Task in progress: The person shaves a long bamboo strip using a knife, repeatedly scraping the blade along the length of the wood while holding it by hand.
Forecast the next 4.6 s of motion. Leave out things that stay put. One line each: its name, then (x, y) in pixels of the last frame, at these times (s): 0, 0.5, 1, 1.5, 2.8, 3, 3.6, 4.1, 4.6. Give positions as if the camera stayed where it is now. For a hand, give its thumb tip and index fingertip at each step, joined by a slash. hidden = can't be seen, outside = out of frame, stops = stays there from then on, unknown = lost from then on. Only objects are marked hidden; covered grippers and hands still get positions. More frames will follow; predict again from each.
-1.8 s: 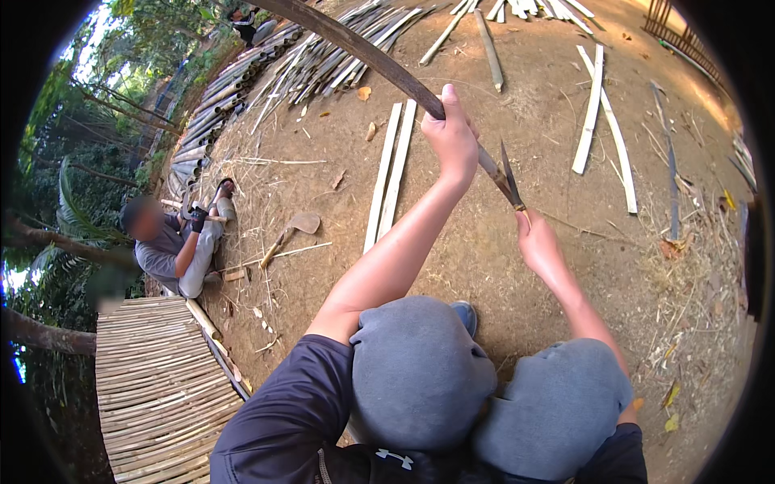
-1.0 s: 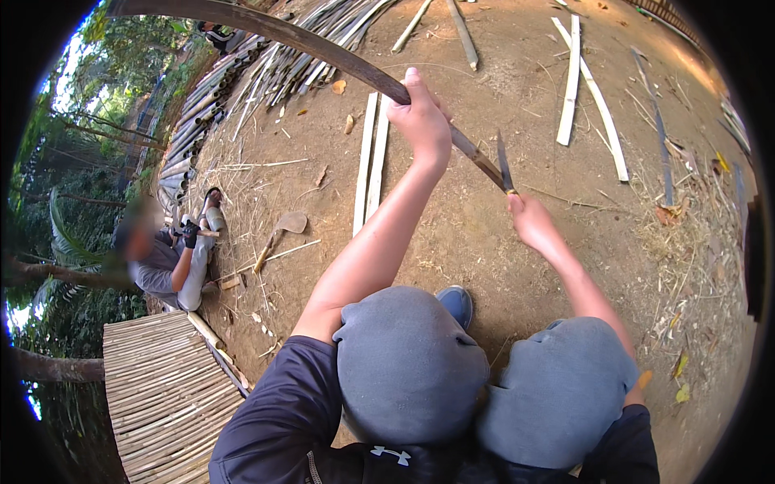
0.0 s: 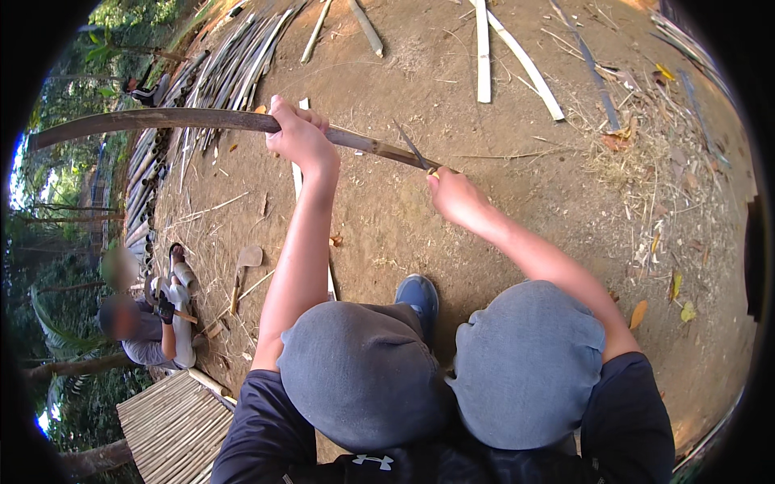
knife with yellow handle: (419, 157) (426, 159) (438, 163) (436, 166) (430, 160) (445, 167) (450, 168) (458, 174) (469, 180)
left hand: (276, 96)/(291, 120) (277, 94)/(286, 119) (278, 92)/(291, 119) (275, 94)/(286, 122) (271, 99)/(279, 124) (275, 91)/(283, 118) (269, 97)/(282, 121) stops
right hand: (430, 176)/(440, 186) (437, 182)/(444, 191) (447, 180)/(455, 189) (446, 186)/(454, 194) (441, 182)/(447, 191) (455, 187)/(459, 192) (454, 187)/(459, 193) (464, 189)/(470, 199) (469, 192)/(474, 201)

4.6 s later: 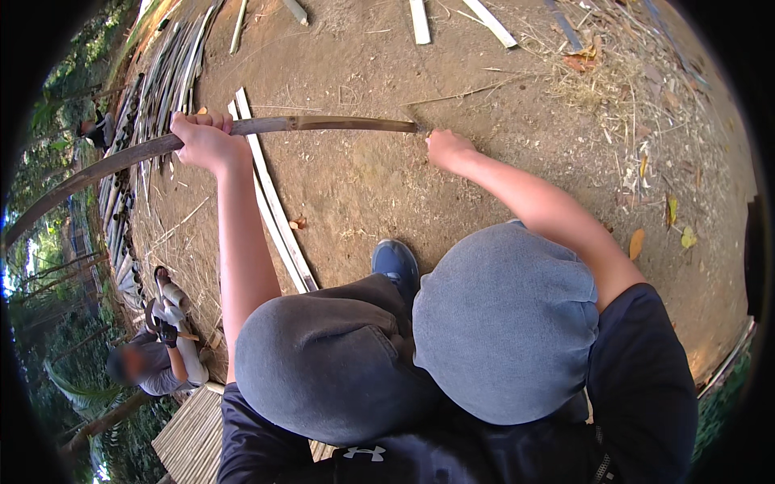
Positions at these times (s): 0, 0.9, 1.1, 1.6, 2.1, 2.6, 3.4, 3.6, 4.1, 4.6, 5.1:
long brown bamboo strip: (161, 145) (162, 148) (164, 143) (161, 142) (163, 142) (168, 141) (169, 132) (164, 139) (170, 136) (175, 132) (167, 148)
knife with yellow handle: (423, 128) (419, 129) (425, 129) (395, 123) (329, 109) (315, 114) (315, 108) (303, 114) (331, 113) (339, 110) (306, 121)
left hand: (181, 114)/(195, 132) (178, 116)/(194, 135) (178, 110)/(195, 130) (169, 115)/(194, 129) (179, 107)/(197, 133) (183, 105)/(203, 129) (179, 102)/(205, 122) (176, 105)/(201, 124) (187, 100)/(207, 129) (196, 93)/(217, 124) (185, 114)/(201, 134)
right hand: (425, 142)/(433, 150) (434, 144)/(441, 151) (432, 148)/(439, 155) (408, 139)/(419, 148) (348, 123)/(364, 145) (338, 136)/(356, 147) (335, 136)/(354, 140) (334, 137)/(354, 140) (359, 137)/(375, 140) (359, 130)/(374, 140) (335, 141)/(355, 150)

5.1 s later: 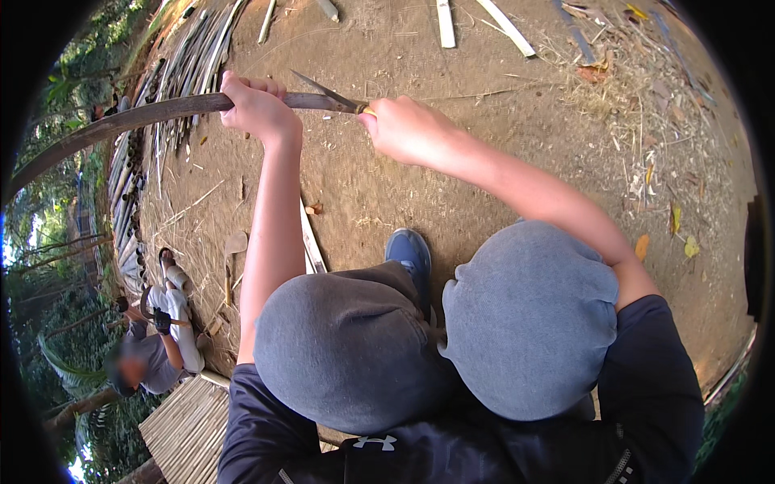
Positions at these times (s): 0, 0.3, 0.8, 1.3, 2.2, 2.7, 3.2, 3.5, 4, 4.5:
long brown bamboo strip: (208, 103) (211, 104) (208, 113) (218, 93) (147, 77) (172, 109) (175, 107) (175, 110) stops
knife with yellow handle: (341, 100) (358, 102) (353, 105) (431, 118) (414, 87) (369, 77) (369, 76) (385, 77) (401, 80) (452, 84)
left hand: (231, 74)/(244, 95) (231, 76)/(247, 94) (233, 87)/(245, 102) (237, 63)/(257, 88) (157, 62)/(190, 63) (175, 95)/(217, 78) (180, 93)/(221, 85) (178, 95)/(217, 87) (179, 101)/(212, 93) (171, 111)/(209, 88)
right hand: (368, 120)/(384, 133) (379, 124)/(393, 135) (376, 128)/(386, 132) (443, 127)/(453, 133) (424, 100)/(431, 119) (390, 96)/(401, 100) (391, 100)/(397, 109) (398, 103)/(406, 116) (415, 98)/(420, 106) (455, 102)/(456, 116)

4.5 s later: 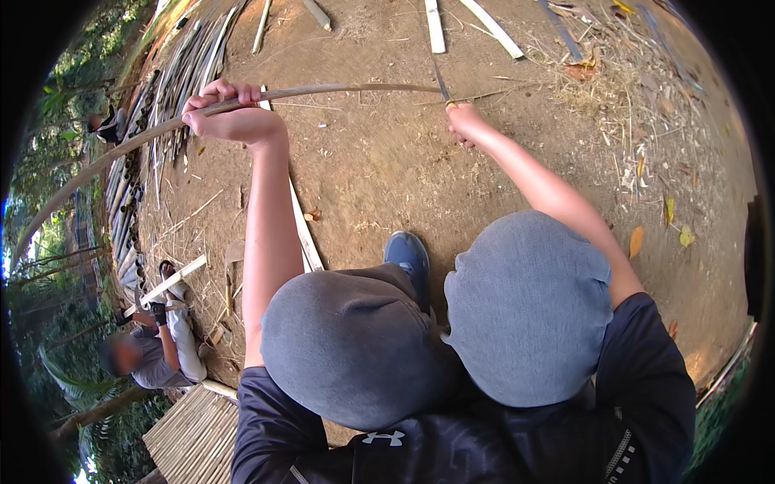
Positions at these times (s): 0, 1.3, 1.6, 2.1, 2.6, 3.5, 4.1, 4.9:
long brown bamboo strip: (174, 123) (180, 96) (176, 99) (175, 106) (170, 109) (165, 118) (167, 114) (169, 106)
knife with yellow handle: (443, 90) (362, 85) (336, 81) (339, 85) (352, 83) (349, 90) (325, 90) (375, 86)
left hand: (174, 122)/(211, 99) (191, 70)/(199, 78) (190, 77)/(199, 82) (190, 79)/(198, 85) (185, 86)/(199, 91) (175, 96)/(194, 95) (177, 93)/(197, 94) (183, 81)/(199, 87)
right hand: (447, 107)/(449, 120) (380, 103)/(396, 123) (357, 102)/(379, 117) (364, 103)/(383, 118) (368, 107)/(385, 123) (369, 107)/(382, 121) (353, 110)/(372, 124) (388, 108)/(400, 122)

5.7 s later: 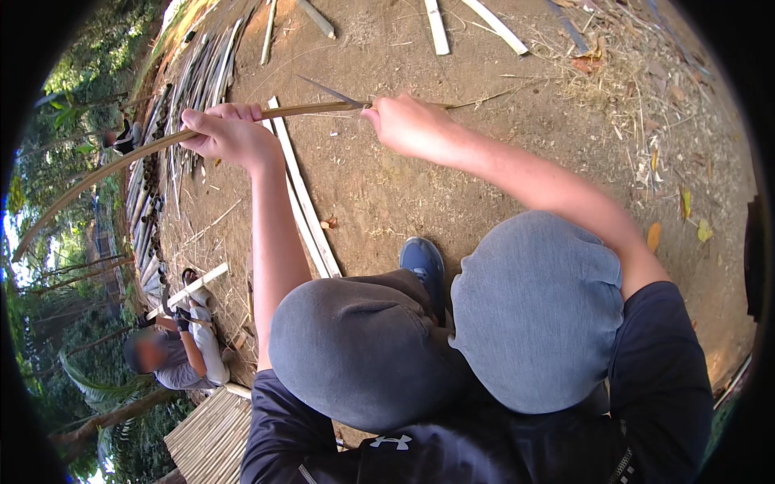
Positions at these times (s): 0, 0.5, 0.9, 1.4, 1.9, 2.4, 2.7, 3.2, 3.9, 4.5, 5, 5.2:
long brown bamboo strip: (173, 138) (175, 136) (178, 127) (191, 135) (201, 141) (198, 136) (197, 134) (196, 144) (194, 135) (195, 131) (200, 110) (203, 115)
knife with yellow handle: (346, 99) (367, 99) (391, 99) (408, 100) (404, 117) (396, 112) (405, 111) (369, 113) (400, 112) (456, 118) (396, 97) (393, 93)
left hand: (183, 112)/(203, 114) (189, 108)/(201, 112) (187, 103)/(203, 109) (209, 104)/(225, 113) (209, 115)/(237, 122) (210, 107)/(232, 116) (211, 110)/(231, 120) (207, 121)/(227, 125) (208, 109)/(230, 115) (193, 131)/(237, 107) (211, 104)/(239, 90) (219, 95)/(236, 97)
right hand: (377, 116)/(391, 131) (399, 116)/(413, 132) (407, 115)/(416, 126) (418, 114)/(428, 129) (411, 136)/(418, 140) (400, 133)/(408, 141) (405, 132)/(413, 138) (385, 138)/(394, 140) (413, 137)/(419, 137) (449, 129)/(454, 141) (408, 119)/(415, 134) (404, 111)/(416, 130)

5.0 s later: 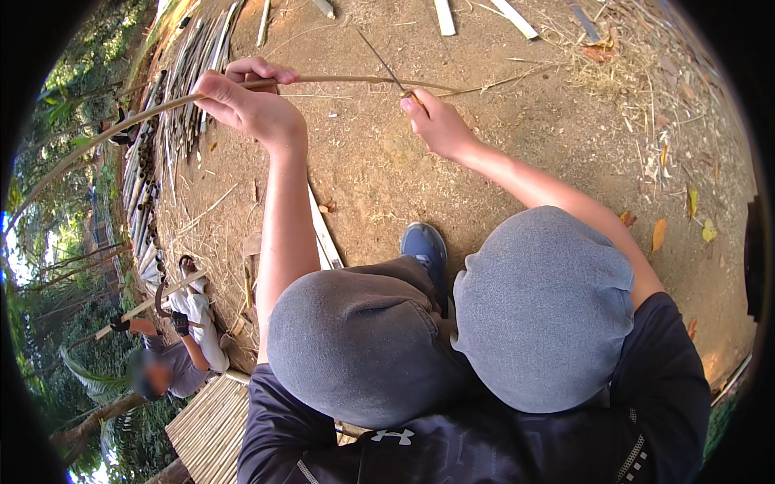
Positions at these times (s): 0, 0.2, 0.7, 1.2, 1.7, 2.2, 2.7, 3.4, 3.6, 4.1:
long brown bamboo strip: (184, 100) (188, 105) (196, 109) (194, 110) (186, 123) (187, 119) (183, 122) (180, 131) (177, 135) (177, 126)
knife with yellow handle: (396, 80) (393, 75) (369, 71) (373, 75) (386, 89) (436, 90) (432, 87) (410, 92) (418, 95) (408, 98)
left hand: (195, 92)/(227, 76) (204, 83)/(223, 84) (214, 75)/(229, 82) (214, 76)/(232, 84) (198, 92)/(218, 98) (195, 91)/(214, 93) (191, 100)/(214, 93) (187, 116)/(216, 112) (193, 118)/(219, 117) (186, 110)/(215, 105)
right hand: (409, 102)/(416, 118) (405, 94)/(417, 114) (394, 89)/(410, 112) (405, 97)/(416, 115) (407, 109)/(415, 123) (443, 106)/(447, 121) (437, 105)/(442, 111) (414, 114)/(424, 118) (422, 113)/(431, 113) (428, 116)/(432, 114)

